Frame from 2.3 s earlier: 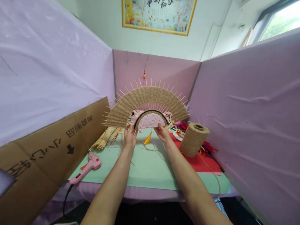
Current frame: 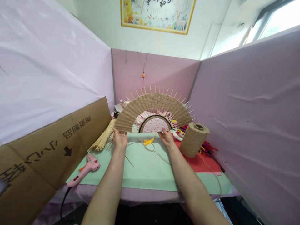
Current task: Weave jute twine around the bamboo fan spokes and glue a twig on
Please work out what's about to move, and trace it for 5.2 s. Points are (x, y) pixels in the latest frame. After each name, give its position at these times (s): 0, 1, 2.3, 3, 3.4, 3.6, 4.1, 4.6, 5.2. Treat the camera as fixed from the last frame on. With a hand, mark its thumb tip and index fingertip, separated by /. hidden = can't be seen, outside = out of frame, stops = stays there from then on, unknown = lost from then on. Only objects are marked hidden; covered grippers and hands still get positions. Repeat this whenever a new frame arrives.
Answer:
jute-woven bamboo fan with yellow tassel: (153, 111) (148, 110) (148, 111) (144, 109) stops
left hand: (118, 127)/(120, 126) (134, 131)/(132, 132) (135, 133)/(132, 131) (138, 130)/(137, 128) stops
right hand: (161, 128)/(163, 124) (157, 129)/(158, 126) (157, 130)/(157, 128) (154, 130)/(155, 126) (154, 130)/(155, 127) (153, 131)/(154, 128) stops

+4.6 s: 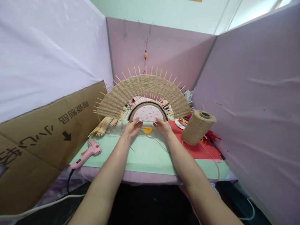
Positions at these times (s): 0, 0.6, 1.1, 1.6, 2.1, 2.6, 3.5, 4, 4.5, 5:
jute-woven bamboo fan with yellow tassel: (146, 97) (146, 97) (146, 96) (146, 96) (148, 96) (149, 96) (151, 94) (154, 93) stops
left hand: (140, 117)/(137, 117) (140, 118)/(137, 117) (140, 118)/(137, 117) (140, 118)/(138, 116) (141, 118)/(140, 116) (142, 118)/(141, 116) (97, 117)/(96, 118) (100, 119)/(102, 118) (96, 117)/(92, 114) (95, 117)/(88, 118)
right hand: (156, 118)/(157, 116) (156, 118)/(157, 117) (156, 118)/(157, 116) (156, 118)/(158, 116) (155, 119)/(157, 116) (155, 118)/(156, 115) (160, 115)/(162, 116) stops

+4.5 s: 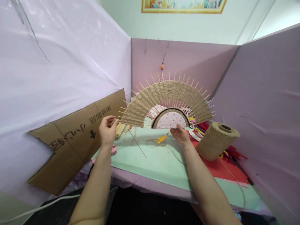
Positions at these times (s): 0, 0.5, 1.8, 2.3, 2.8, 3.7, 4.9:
jute-woven bamboo fan with yellow tassel: (170, 101) (171, 101) (170, 99) (173, 98) (177, 98) stops
left hand: (117, 120)/(114, 117) (117, 120)/(111, 120) (122, 119)/(121, 118) (126, 120)/(126, 121) (132, 115)/(134, 116) (131, 117)/(131, 120) unknown
right hand: (176, 123)/(177, 124) (176, 123)/(178, 125) (176, 121)/(176, 122) (178, 120)/(179, 119) (182, 120)/(184, 117) (180, 121)/(181, 119) (180, 122)/(182, 121)

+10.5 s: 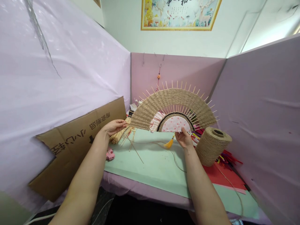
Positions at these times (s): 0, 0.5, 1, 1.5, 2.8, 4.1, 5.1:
jute-woven bamboo fan with yellow tassel: (174, 108) (174, 107) (174, 108) (172, 108) (175, 107) (164, 115) (164, 124)
left hand: (127, 124)/(125, 122) (128, 123)/(127, 121) (127, 122)/(124, 119) (126, 120)/(125, 118) (132, 117)/(133, 119) (130, 125)/(132, 121) (132, 126)/(134, 123)
right hand: (181, 127)/(182, 127) (180, 127)/(182, 126) (180, 127)/(182, 127) (178, 127)/(180, 127) (183, 126)/(184, 127) (174, 130)/(174, 130) (172, 136)/(174, 136)

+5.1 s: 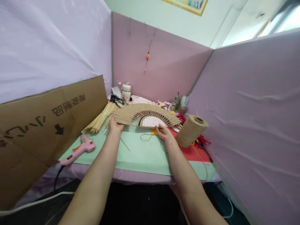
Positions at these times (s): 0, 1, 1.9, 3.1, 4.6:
jute-woven bamboo fan with yellow tassel: (150, 112) (145, 112) (148, 112) (151, 113) (151, 100)
left hand: (114, 114)/(117, 110) (118, 112)/(119, 109) (118, 113)/(120, 109) (119, 114)/(120, 110) (95, 115)/(102, 109)
right hand: (157, 124)/(159, 124) (115, 103)/(106, 109) (115, 107)/(112, 108) (123, 102)/(118, 103) (155, 119)/(160, 115)

